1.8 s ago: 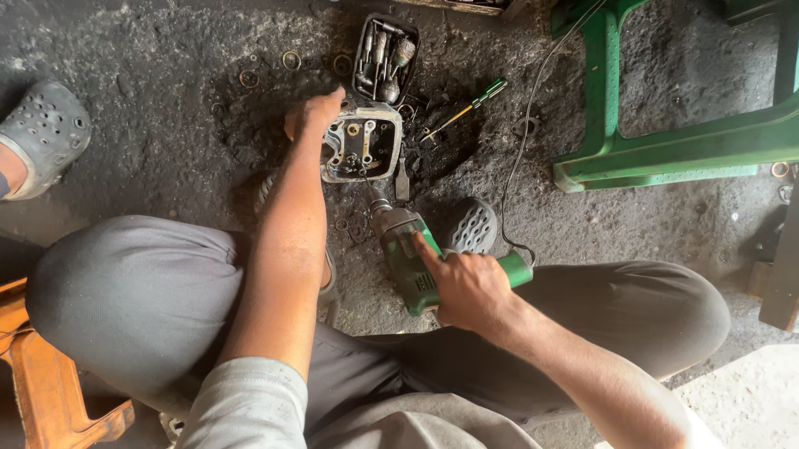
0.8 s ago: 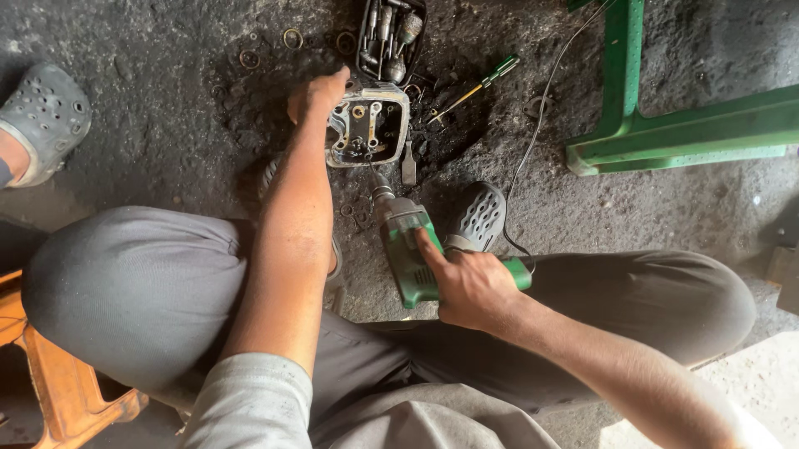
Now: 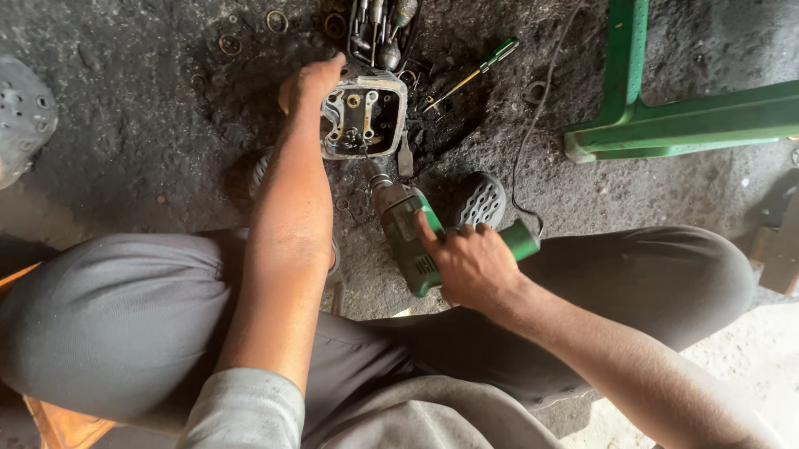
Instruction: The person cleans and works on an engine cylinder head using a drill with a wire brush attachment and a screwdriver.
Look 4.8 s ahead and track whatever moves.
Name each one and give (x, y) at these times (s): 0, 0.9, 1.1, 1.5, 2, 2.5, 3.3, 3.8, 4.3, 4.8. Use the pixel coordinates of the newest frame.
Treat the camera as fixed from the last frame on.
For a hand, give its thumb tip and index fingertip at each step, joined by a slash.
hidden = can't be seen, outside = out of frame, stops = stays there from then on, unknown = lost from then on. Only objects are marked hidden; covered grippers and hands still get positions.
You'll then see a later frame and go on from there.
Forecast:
green electric drill: (412, 237) (422, 242) (414, 248) (460, 285) (466, 278) (463, 277) (435, 229) (387, 188) (383, 192) (414, 220)
metal engine cylinder head: (363, 116) (358, 123) (364, 123) (379, 141) (370, 167) (342, 149) (334, 147) stops
long thin drill bit: (367, 151) (373, 160) (377, 163) hidden hidden hidden hidden (252, 91) (265, 79) hidden
left hand: (339, 56)/(324, 93) (340, 65)/(326, 89) (343, 66)/(329, 87) (362, 109)/(339, 141) (345, 128)/(340, 157) (293, 125)/(305, 151) (396, 128)/(396, 141) (321, 104)/(319, 109) (332, 107)/(322, 111) (372, 117)/(385, 134)
right hand: (457, 270)/(424, 210) (447, 281)/(424, 211) (448, 279)/(406, 225) (487, 327)/(445, 271) (488, 332)/(451, 268) (486, 334)/(452, 270) (484, 256)/(453, 210) (439, 201)/(412, 171) (440, 224)/(416, 181) (471, 267)/(445, 209)

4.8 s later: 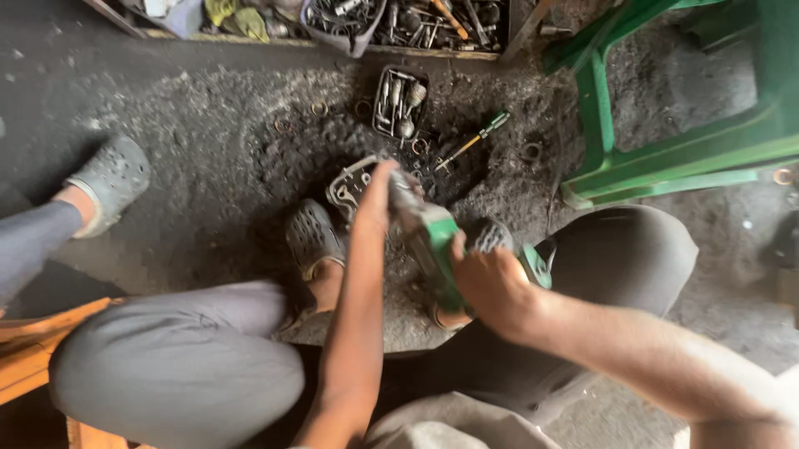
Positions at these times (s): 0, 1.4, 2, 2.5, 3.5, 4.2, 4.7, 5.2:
green electric drill: (433, 247) (469, 253) (470, 255) (468, 252) (467, 257) (462, 264) (455, 267) (449, 264)
short metal bit: hidden hidden (368, 112) (371, 110) (435, 173) (431, 201) stops
left hand: (395, 164)/(408, 178) (378, 139)/(368, 109) (375, 139)/(366, 121) (382, 130)/(376, 124) (434, 159)/(443, 168) (437, 196)/(441, 205) (431, 198)/(432, 198) (421, 200)/(424, 201)
right hand: (485, 284)/(458, 232) (495, 334)/(471, 282) (500, 341)/(466, 272) (497, 336)/(463, 272) (500, 330)/(465, 269) (493, 324)/(469, 263) (500, 325)/(469, 263) (495, 318)/(465, 261)

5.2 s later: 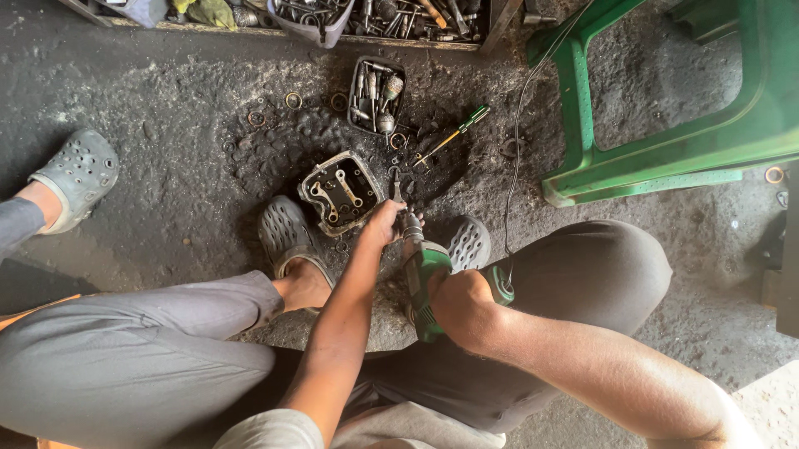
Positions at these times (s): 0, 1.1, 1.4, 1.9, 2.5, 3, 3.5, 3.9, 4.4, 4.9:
green electric drill: (429, 269) (435, 269) (434, 268) (439, 269) (440, 268) (433, 277) (421, 259) (411, 253) (396, 224) (365, 267)
left hand: (404, 204)/(408, 206) (418, 203)/(420, 206) (418, 202)/(420, 205) (424, 203)/(427, 208) (443, 213)/(438, 219) (408, 220)/(412, 228) (395, 220)/(403, 223) (389, 216)/(396, 216) (362, 211)/(387, 203) (355, 239)/(379, 230)
right hand: (470, 325)/(440, 266) (475, 326)/(444, 265) (475, 330)/(445, 265) (470, 325)/(447, 267) (468, 315)/(447, 266) (489, 324)/(447, 266) (456, 293)/(421, 230) (434, 286)/(398, 224) (414, 253)/(410, 210) (364, 300)/(340, 242)

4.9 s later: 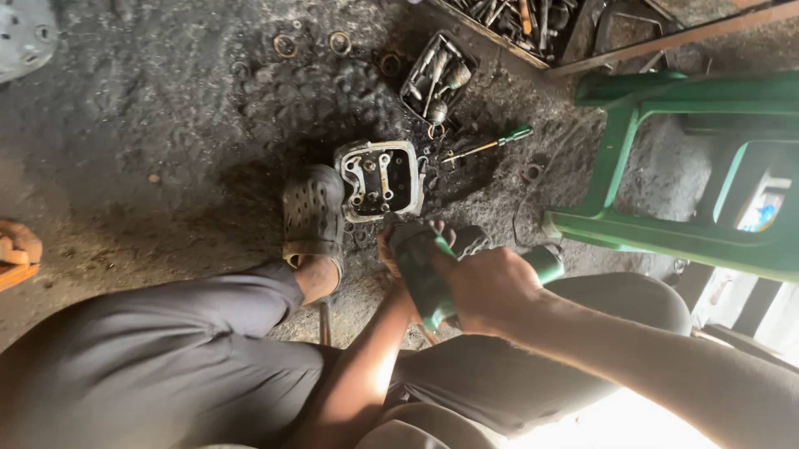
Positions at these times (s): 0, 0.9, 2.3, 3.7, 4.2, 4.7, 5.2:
green electric drill: (426, 268) (426, 274) (458, 258) (492, 289) (497, 280) (500, 283) (502, 287)
metal engine cylinder head: (377, 181) (377, 181) (377, 181) (377, 181) (377, 181) (348, 159) (368, 154)
left hand: (395, 226)/(423, 224) (390, 220)/(398, 217) (402, 193)/(399, 197) (404, 163)/(398, 169) (404, 188)/(383, 197) (363, 205)/(349, 210) (384, 181)/(371, 190)
right hand: (462, 316)/(433, 244) (475, 311)/(441, 239) (499, 255)/(484, 233) (520, 334)/(504, 290) (519, 331)/(510, 304) (525, 338)/(515, 316) (525, 336)/(516, 314)

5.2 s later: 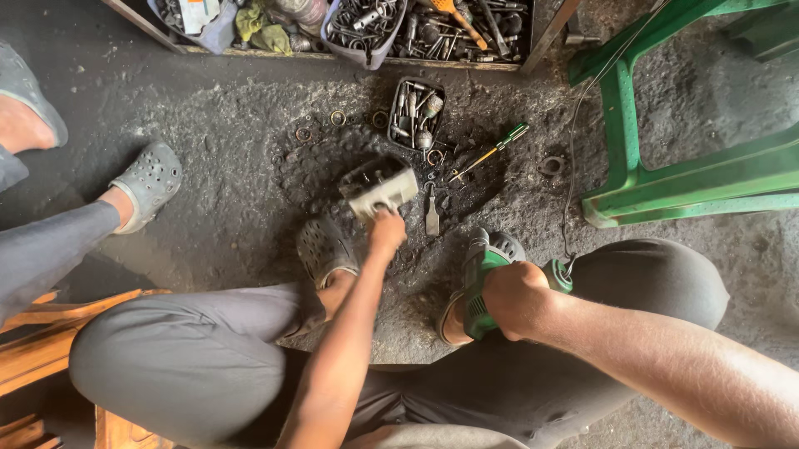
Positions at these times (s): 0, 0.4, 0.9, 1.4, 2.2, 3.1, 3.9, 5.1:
green electric drill: (487, 277) (482, 275) (484, 276) (484, 266) (486, 268) (476, 285) (467, 291) (432, 269)
metal engine cylinder head: (378, 188) (394, 215) (390, 209) stops
round-headed grinding bit: (423, 140) (423, 140) (423, 140) (423, 140) (432, 137) (447, 210) hidden (340, 228)
left hand: (392, 207)/(388, 218) (365, 201)/(362, 209) (333, 179)/(329, 185) (436, 197)/(427, 194) (429, 149)/(429, 150) (446, 218)/(443, 202) (435, 213)/(443, 221) (413, 226)/(421, 227)
right hand: (520, 326)/(513, 304) (515, 328)/(506, 300) (519, 329)/(496, 270) (507, 318)/(490, 300) (507, 324)/(489, 310) (512, 349)/(487, 309) (525, 350)/(482, 293) (453, 276)/(407, 242)

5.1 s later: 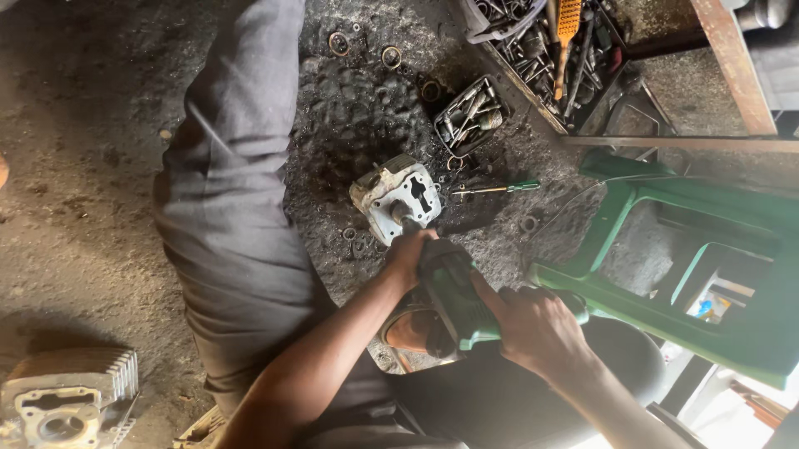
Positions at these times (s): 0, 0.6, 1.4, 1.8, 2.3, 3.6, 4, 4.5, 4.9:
green electric drill: (457, 293) (483, 269) (473, 283) (467, 287) (464, 298) (465, 286) (475, 305) (462, 319) (478, 315)
round-headed grinding bit: (401, 212) (409, 211) (423, 214) (426, 223) (434, 219) (435, 210) (442, 217) (426, 255) (438, 228)
left hand: (430, 232)/(432, 236) (432, 218)/(442, 222) (443, 221)/(437, 224) (441, 224)/(435, 226) (444, 236)/(438, 234) (440, 218)/(435, 218) (456, 241)/(448, 245) (432, 255)/(426, 254) (452, 251)/(446, 252)
right hand: (516, 326)/(478, 270) (539, 283)/(487, 242) (526, 304)/(495, 272) (518, 317)/(491, 274) (511, 327)/(488, 290) (507, 322)/(485, 277) (529, 347)/(498, 296) (514, 353)/(481, 301) (532, 351)/(502, 300)

